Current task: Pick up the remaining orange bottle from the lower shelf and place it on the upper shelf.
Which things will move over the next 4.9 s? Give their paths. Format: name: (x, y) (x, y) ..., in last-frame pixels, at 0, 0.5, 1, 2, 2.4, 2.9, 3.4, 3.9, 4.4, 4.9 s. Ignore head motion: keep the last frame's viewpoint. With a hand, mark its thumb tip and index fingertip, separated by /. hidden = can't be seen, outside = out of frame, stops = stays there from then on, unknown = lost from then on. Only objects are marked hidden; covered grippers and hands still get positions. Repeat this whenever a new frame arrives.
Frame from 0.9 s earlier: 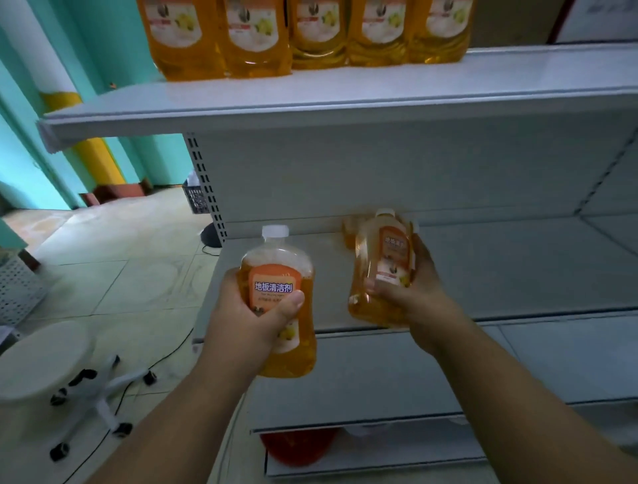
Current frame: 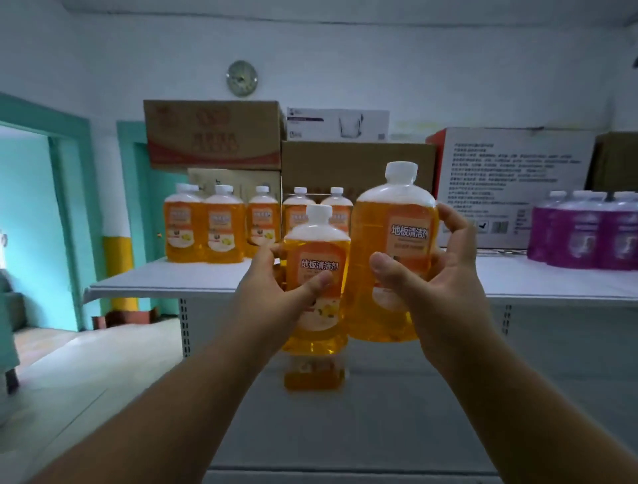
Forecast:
orange floor cleaner bottle: (316, 284) (275, 233) (268, 231) (264, 227) stops
orange floor cleaner bottle: (392, 256) (314, 223) (315, 234) (304, 228) stops
orange floor cleaner bottle: (315, 373) (315, 373) (315, 373) (315, 373) (315, 373) (315, 373) (315, 373) (321, 371) (319, 387) (347, 391)
left hand: (332, 270)/(298, 246) (283, 229)/(261, 208) (277, 231)/(275, 184) (269, 225)/(266, 185) (269, 226)/(267, 186) (289, 284)/(287, 266) (338, 406)/(332, 386) (318, 369)/(316, 358) (322, 393)/(301, 367) (369, 427)/(328, 380)
right hand: (376, 262)/(430, 201) (288, 223)/(332, 178) (291, 239)/(321, 191) (289, 236)/(308, 190) (286, 234)/(308, 188) (287, 218)/(304, 179) (333, 322)/(341, 284) (345, 352)/(355, 329) (341, 358)/(351, 340) (342, 381)/(363, 344)

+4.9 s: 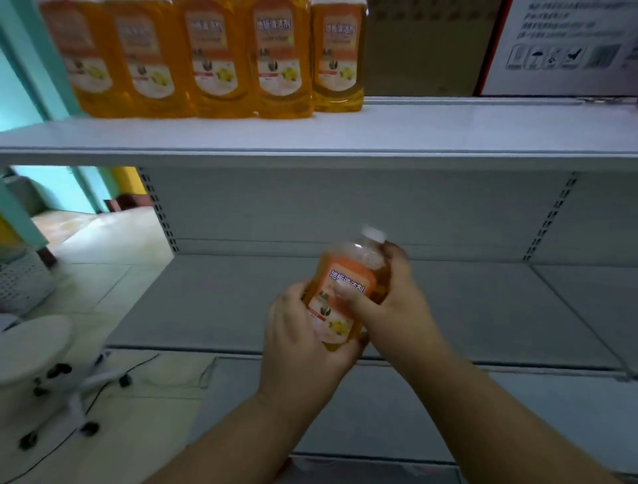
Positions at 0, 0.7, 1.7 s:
orange floor cleaner bottle: (345, 290) outside (359, 59)
left hand: (369, 340)/(318, 283) (426, 148)/outside (348, 131)/(310, 128)
right hand: (335, 288)/(369, 238) outside (343, 75)/outside

